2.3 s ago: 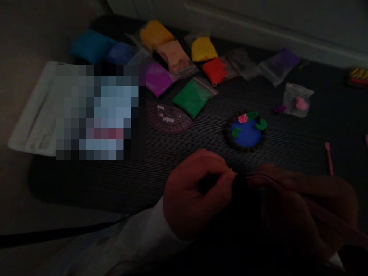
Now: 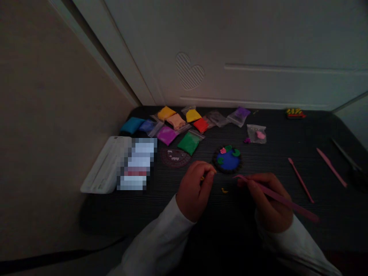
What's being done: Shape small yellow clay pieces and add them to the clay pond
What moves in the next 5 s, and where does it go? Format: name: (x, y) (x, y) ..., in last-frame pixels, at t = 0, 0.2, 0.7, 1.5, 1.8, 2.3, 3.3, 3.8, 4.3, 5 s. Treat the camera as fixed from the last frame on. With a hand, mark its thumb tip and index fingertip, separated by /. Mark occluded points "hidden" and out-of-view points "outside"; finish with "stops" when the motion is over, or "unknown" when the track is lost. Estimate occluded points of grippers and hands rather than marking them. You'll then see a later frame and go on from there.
pink curved tweezers: (278, 198) (279, 199) (287, 202) (267, 210) (272, 207) (266, 202) (263, 194) (271, 201) (271, 217) (253, 214)
left hand: (212, 174)/(216, 175) (212, 174)/(217, 175) (229, 182)/(229, 182) (232, 185)/(235, 184) (232, 188)/(240, 182) (226, 185)/(237, 181) (225, 184)/(239, 183) (233, 193)/(238, 190) (232, 188)/(236, 187) (226, 182)/(234, 182)
right hand: (250, 184)/(247, 180) (252, 185)/(247, 180) (258, 184)/(246, 183) (237, 188)/(237, 182) (240, 188)/(240, 180) (234, 188)/(241, 178) (232, 190)/(244, 174) (234, 196)/(248, 179) (238, 193)/(242, 189) (238, 191)/(233, 183)

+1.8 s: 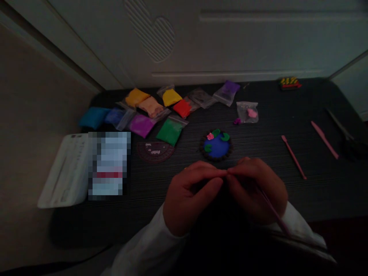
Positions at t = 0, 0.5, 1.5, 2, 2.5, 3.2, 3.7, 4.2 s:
pink curved tweezers: (266, 201) (259, 195) (256, 186) (264, 195) (266, 214) (244, 208) (259, 207) (258, 208)
left hand: (219, 182)/(229, 175) (211, 181)/(225, 174) (209, 182)/(227, 176) (220, 188)/(226, 184) (220, 182)/(224, 181) (212, 176)/(222, 174) (227, 181)/(229, 181) (224, 180)/(226, 183)
right hand: (229, 180)/(228, 173) (223, 181)/(230, 169) (221, 184)/(233, 165) (223, 190)/(238, 170) (227, 187)/(231, 183) (228, 182)/(221, 176) (232, 182)/(230, 181) (230, 181)/(227, 177)

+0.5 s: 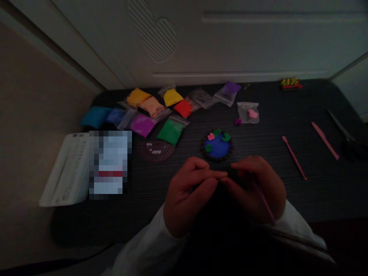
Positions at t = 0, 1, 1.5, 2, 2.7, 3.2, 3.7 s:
pink curved tweezers: (260, 195) (257, 186) (266, 195) (267, 214) (245, 209) (260, 207) (260, 208)
left hand: (213, 181)/(226, 174) (211, 182)/(228, 176) (222, 188)/(227, 184) (221, 182)/(225, 181) (214, 176)/(223, 174) (228, 181)/(230, 181) (226, 180)/(227, 183)
right hand: (224, 181)/(231, 169) (222, 184)/(234, 165) (224, 190)/(239, 170) (228, 187)/(232, 183) (229, 182)/(222, 176) (233, 182)/(231, 181) (231, 181)/(228, 177)

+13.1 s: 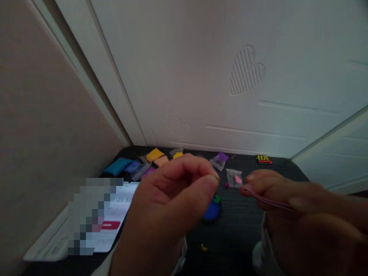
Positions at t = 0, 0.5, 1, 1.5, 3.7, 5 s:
pink curved tweezers: (313, 215) (213, 182) (215, 196) outside (253, 272) (245, 234)
left hand: (221, 176)/(217, 181) (161, 197)/(160, 198) (160, 205)/(159, 206) (187, 246)/(188, 246) (189, 245)/(192, 238) (203, 252)/(202, 241)
right hand: (279, 217)/(266, 205) (196, 193)/(191, 186) (194, 205)/(190, 197) outside (248, 264)/(240, 265) (230, 240)/(234, 236)

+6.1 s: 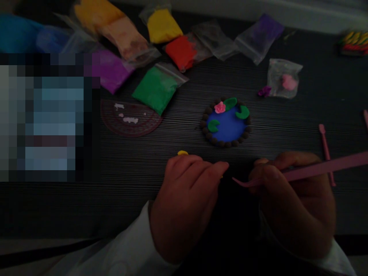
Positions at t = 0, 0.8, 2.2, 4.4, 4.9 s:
pink curved tweezers: (308, 171) (314, 174) hidden (289, 204) (313, 200)
left hand: (216, 183)/(227, 167) (213, 187)/(228, 166) (218, 188)/(232, 170) (222, 193)/(233, 168) (223, 192)/(232, 169)
right hand: (265, 170)/(275, 167) (273, 171)/(283, 170) unknown

